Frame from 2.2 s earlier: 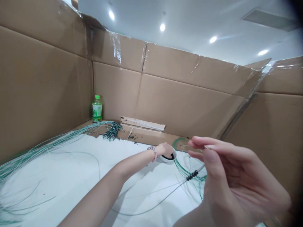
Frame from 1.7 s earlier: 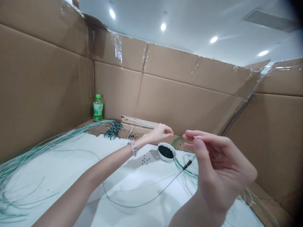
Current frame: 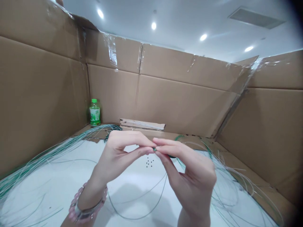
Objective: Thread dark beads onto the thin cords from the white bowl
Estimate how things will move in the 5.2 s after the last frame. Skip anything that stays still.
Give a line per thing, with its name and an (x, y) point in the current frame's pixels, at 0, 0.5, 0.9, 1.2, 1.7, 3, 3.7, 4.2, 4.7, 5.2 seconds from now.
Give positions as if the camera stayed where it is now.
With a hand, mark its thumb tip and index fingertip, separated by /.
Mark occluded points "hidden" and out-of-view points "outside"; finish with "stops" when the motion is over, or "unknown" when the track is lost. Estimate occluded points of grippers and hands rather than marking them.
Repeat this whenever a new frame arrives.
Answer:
thin green cord with dark beads: (166, 178) (162, 175) (159, 172) (159, 172) (160, 172) (161, 166) (165, 168) (167, 163) (168, 167) (157, 171)
small dark bead: (154, 149) (155, 145) (155, 144) (157, 143) (158, 144) hidden hidden hidden hidden hidden
left hand: (154, 150)/(156, 153) (151, 145)/(155, 147) (151, 145)/(154, 146) (153, 144)/(155, 146) (154, 145)/(158, 147) (158, 138)/(158, 142) (161, 141)/(161, 144) (152, 155)/(151, 153) unknown
right hand: (161, 152)/(157, 155) (156, 149)/(157, 151) (161, 148)/(158, 150) (163, 149)/(160, 152) (164, 148)/(161, 151) (161, 141)/(158, 143) (164, 142)/(162, 146) (172, 139)/(170, 142) (172, 140)/(172, 143) (157, 147)/(156, 147)

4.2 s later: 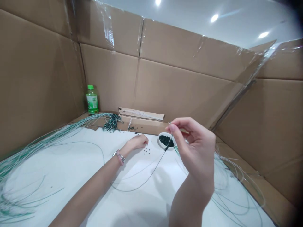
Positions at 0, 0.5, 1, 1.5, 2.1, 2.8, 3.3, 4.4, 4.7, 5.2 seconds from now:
thin green cord with dark beads: (165, 151) (166, 155) (154, 158) (156, 163) (157, 162) (156, 164) (155, 158) (155, 159) (158, 163) (156, 157)
small dark bead: hidden hidden (147, 126) (153, 129) (152, 131) (153, 132) (152, 128) (152, 127) stops
right hand: (172, 126)/(170, 130) (173, 127)/(172, 130) (156, 134)/(155, 134) (158, 136)/(155, 136) (158, 138)/(156, 139) (160, 139)/(155, 140) (155, 132)/(152, 135) (158, 132)/(155, 136) (160, 132)/(156, 137) (158, 129)/(155, 134)

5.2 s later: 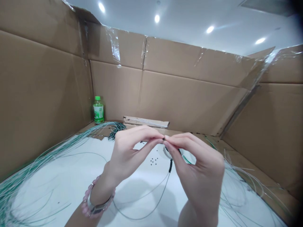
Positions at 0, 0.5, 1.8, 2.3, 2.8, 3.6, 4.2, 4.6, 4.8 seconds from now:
thin green cord with dark beads: (169, 173) (168, 169) (176, 166) (180, 166) (180, 163) (169, 174) stops
left hand: (161, 140)/(164, 142) (160, 139)/(161, 143) (170, 136)/(166, 140) unknown
right hand: (169, 142)/(166, 147) (166, 142)/(164, 145) (174, 139)/(172, 140) (178, 137)/(178, 138) (178, 135)/(177, 138) (165, 140)/(165, 138) (166, 141)/(167, 140) stops

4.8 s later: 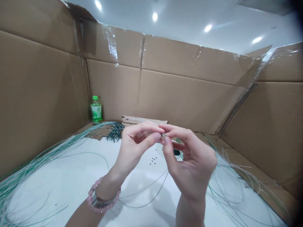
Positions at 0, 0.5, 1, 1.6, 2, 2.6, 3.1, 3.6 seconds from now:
thin green cord with dark beads: (167, 173) (169, 162) (170, 169) (173, 170) (175, 179) (173, 177) (173, 176) (172, 165)
small dark bead: (161, 135) (162, 135) (163, 139) stops
left hand: (161, 134)/(164, 133) (163, 134)/(160, 135) (164, 137)/(165, 139) (161, 139)/(163, 142) (160, 140)/(162, 143) (162, 140)/(163, 143) (162, 141)/(164, 143) (162, 140)/(167, 143)
right hand: (164, 141)/(164, 141) (166, 139)/(163, 139) (168, 145)/(165, 145) (172, 144)/(168, 146) (174, 146)/(168, 148) (174, 146)/(169, 150) (173, 146)/(169, 149) (171, 144)/(168, 149)

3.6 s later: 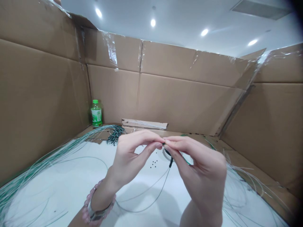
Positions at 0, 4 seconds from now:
thin green cord with dark beads: (170, 168) (179, 170)
left hand: (161, 143)/(165, 146) (159, 138)/(157, 143)
right hand: (170, 146)/(166, 152) (179, 140)/(179, 143)

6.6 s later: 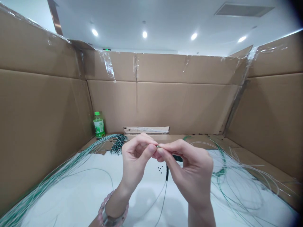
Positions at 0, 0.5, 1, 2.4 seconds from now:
left hand: (155, 144)/(158, 146) (154, 145)/(159, 149) (157, 146)/(159, 149) (154, 147)/(156, 154)

